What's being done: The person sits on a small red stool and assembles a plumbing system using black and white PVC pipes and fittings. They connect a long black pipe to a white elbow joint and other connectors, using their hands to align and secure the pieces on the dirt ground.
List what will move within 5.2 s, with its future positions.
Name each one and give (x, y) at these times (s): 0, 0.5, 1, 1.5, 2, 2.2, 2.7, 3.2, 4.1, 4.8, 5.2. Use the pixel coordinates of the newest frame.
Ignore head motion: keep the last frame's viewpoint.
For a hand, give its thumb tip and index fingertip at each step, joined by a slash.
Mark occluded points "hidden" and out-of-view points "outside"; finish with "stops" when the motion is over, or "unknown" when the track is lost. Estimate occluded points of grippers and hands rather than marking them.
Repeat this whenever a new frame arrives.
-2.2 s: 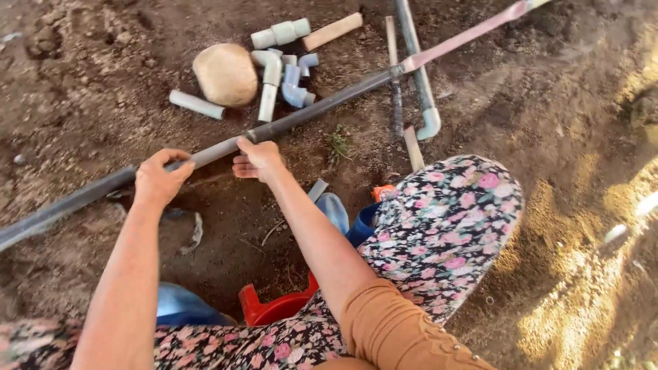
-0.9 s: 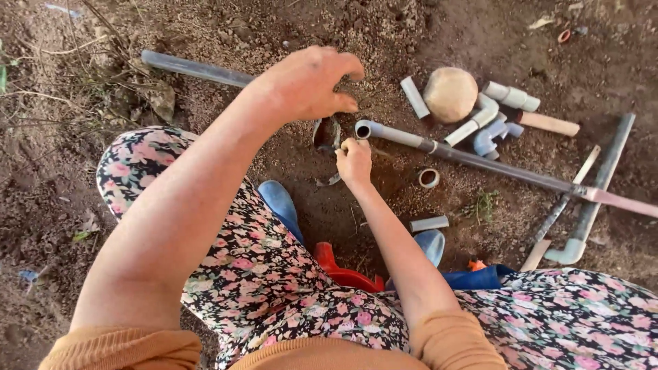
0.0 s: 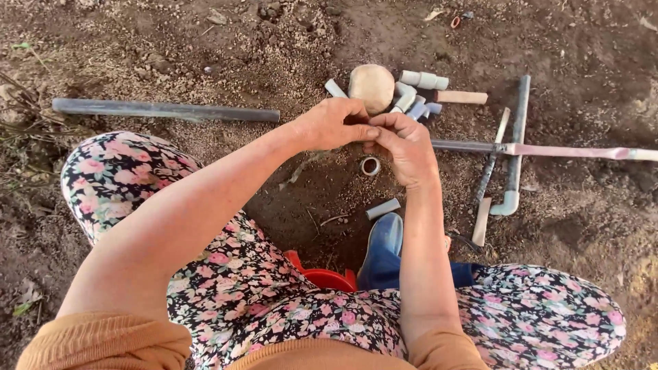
black pipe with white elbow end: (437, 145) (403, 143) (395, 141) (382, 104) (376, 113) (379, 107) (384, 111) (384, 111) (377, 118) (364, 125) (361, 129)
black rubber strip: (360, 122) (363, 147) (331, 154) (334, 125) (340, 125) (360, 107) (355, 99) (352, 112) (360, 122) (350, 118) (343, 122)
left hand: (379, 133)/(367, 127) (353, 155)/(351, 161) (327, 165)/(324, 169) (335, 126)/(328, 109) (342, 103)/(336, 103) (335, 116)/(331, 100) (345, 107)/(355, 79) (347, 116)/(350, 74) (343, 132)/(340, 145) (342, 87)/(336, 103) (341, 94)/(332, 114)
right hand: (370, 129)/(373, 123) (366, 136)/(364, 120) (355, 146)/(350, 130) (354, 116)/(348, 88) (347, 124)/(346, 98) (358, 116)/(353, 92) (362, 126)/(363, 90) (363, 120)/(363, 89) (345, 123)/(347, 95) (334, 128)/(335, 111) (332, 135)/(338, 111)

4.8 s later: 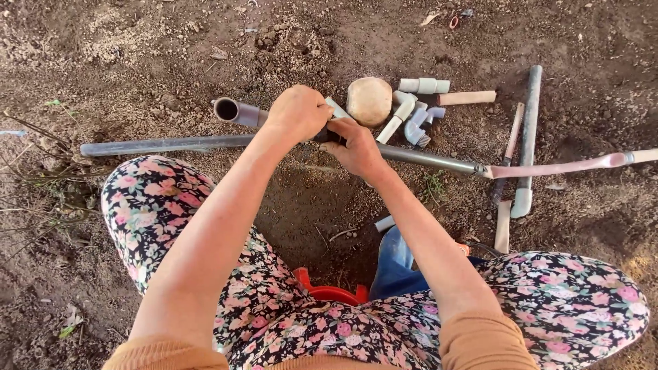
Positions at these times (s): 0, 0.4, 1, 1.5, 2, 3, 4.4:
black pipe with white elbow end: (347, 138) (347, 141) (347, 147) (345, 154) (351, 129) (357, 121) (348, 149)
black rubber strip: (325, 134) (322, 137) (320, 142) (310, 127) (321, 136) (323, 133) (308, 156)
left hand: (324, 102)/(320, 119) (325, 109)/(320, 130) (322, 112)/(314, 128) (280, 51)/(272, 12) (323, 146)/(313, 130) (323, 143)/(322, 135) (335, 106)/(337, 127)
right hand: (320, 143)/(320, 126) (321, 149)/(324, 126) (320, 154)/(320, 130) (324, 158)/(314, 144) (329, 140)/(327, 114) (336, 131)/(337, 104) (324, 156)/(332, 150)

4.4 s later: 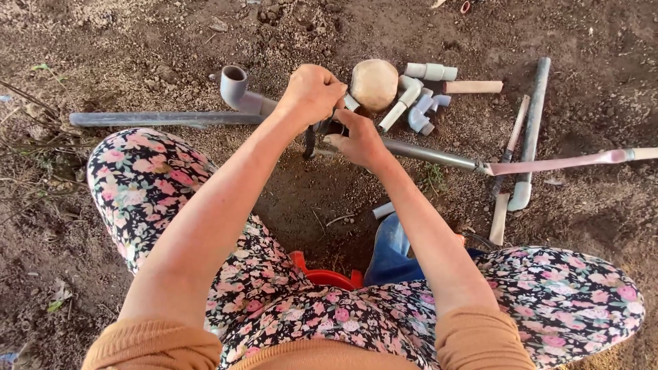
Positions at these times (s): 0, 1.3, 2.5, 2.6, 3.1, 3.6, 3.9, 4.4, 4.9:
black pipe with white elbow end: (352, 133) (357, 108) (375, 105) (376, 105) (372, 102) (366, 105) (365, 111) (355, 117) (355, 119)
black rubber strip: (311, 138) (329, 112) (345, 126) (346, 120) (344, 121) (349, 109) (362, 109) (340, 114) (340, 116)
left hand: (342, 86)/(344, 108) (325, 116)/(318, 90) (352, 99)/(346, 84) (355, 97)/(346, 82) (353, 111)/(348, 101) (353, 126)/(349, 130) (361, 91)/(354, 102) (341, 83)/(334, 97) (348, 80)/(335, 93)
right hand: (327, 139)/(335, 134) (338, 116)/(337, 87) (351, 125)/(351, 89) (349, 125)/(350, 88) (357, 116)/(355, 79) (351, 119)/(350, 84) (342, 119)/(343, 107) (340, 126)/(333, 105) (338, 131)/(341, 102)

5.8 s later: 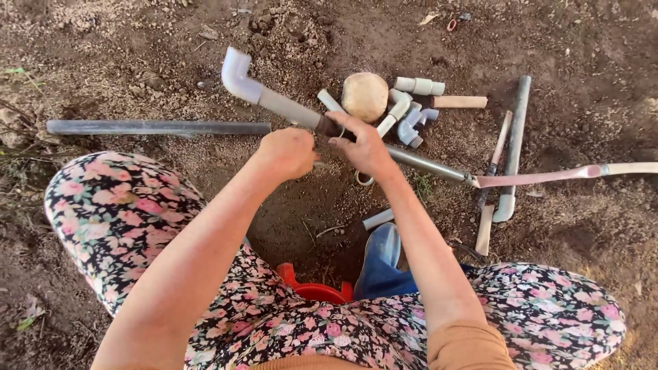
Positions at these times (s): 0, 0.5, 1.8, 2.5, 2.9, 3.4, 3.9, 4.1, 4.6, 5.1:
black pipe with white elbow end: (344, 133) (356, 123) (349, 128) (342, 134) (328, 129) (343, 124) (371, 115) (373, 115) (372, 116) (378, 111)
black rubber strip: (325, 129) (319, 124) (339, 123) (331, 130) (320, 127) (334, 113) (347, 117) (342, 120) (346, 124) (348, 123)
left hand: (312, 156)/(300, 154) (332, 130)/(332, 130) (344, 92)/(327, 113) (347, 96)/(331, 113) (335, 84)/(322, 96) (329, 97)/(310, 113) (349, 126)/(346, 123) (344, 133)/(341, 131) (347, 136)/(336, 153) (346, 147)/(324, 159)
right hand: (323, 145)/(324, 115) (343, 135)/(340, 105) (337, 135)/(337, 106) (327, 142)/(330, 112) (317, 138)/(320, 112) (336, 135)/(333, 105) (350, 126)/(352, 90) (350, 124)/(356, 88) (360, 124)/(362, 93) (358, 122)/(359, 89)

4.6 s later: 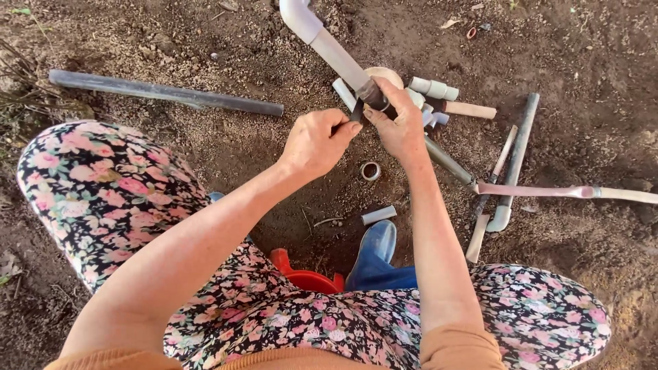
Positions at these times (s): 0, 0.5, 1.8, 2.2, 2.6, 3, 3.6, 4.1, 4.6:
black pipe with white elbow end: (382, 105) (391, 101) (376, 111) (368, 106) (380, 104) (387, 115) (368, 116) (370, 103) (379, 107)
black rubber strip: (356, 111) (358, 111) (373, 77) (387, 74) (329, 146) (349, 102) (371, 87) (382, 90) (297, 167)
left hand: (355, 124)/(343, 141) (354, 135)/(330, 146) (368, 109)/(362, 101) (351, 86)/(361, 99) (377, 103)/(374, 88) (357, 100)/(362, 99) (340, 63)/(344, 47) (359, 88)/(359, 92) (365, 99)/(365, 92)
right hand: (368, 112)/(374, 79) (368, 110)/(372, 75) (367, 81)/(369, 79) (382, 91)/(386, 89) (388, 117)/(395, 101) (363, 132)/(383, 92) (357, 115)/(351, 101) (374, 105)/(377, 103) (306, 212)/(298, 201)

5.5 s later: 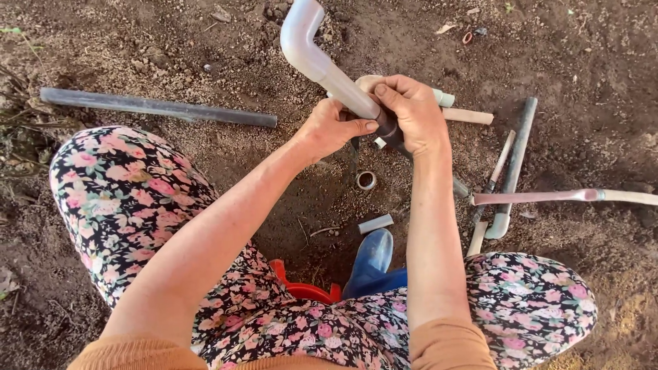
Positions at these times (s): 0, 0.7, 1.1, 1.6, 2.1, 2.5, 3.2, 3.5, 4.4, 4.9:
black pipe with white elbow end: (388, 125) (394, 127) (388, 125) (388, 119) (392, 121) (391, 117) (380, 114) (376, 112) (369, 113) (367, 112)
black rubber strip: (372, 118) (389, 116) (398, 95) (386, 115) (354, 147) (369, 124) (369, 113) (369, 112) (361, 112) (360, 112)
left hand: (377, 127)/(374, 107) (380, 127)/(390, 99) (378, 126)/(384, 96) (372, 107)/(378, 85) (375, 110)/(376, 84) (376, 111)/(374, 94) (377, 89)/(372, 84) (376, 87)/(369, 83) (371, 95)/(369, 88) (369, 97)/(364, 90)
right hand: (379, 86)/(377, 83) (392, 81)/(362, 95) (422, 68)/(420, 52) (416, 159)/(416, 129) (423, 139)/(414, 117) (370, 131)/(377, 93) (363, 123)/(376, 88) (361, 121)/(373, 88) (357, 120)/(364, 87) (360, 124)/(364, 89)

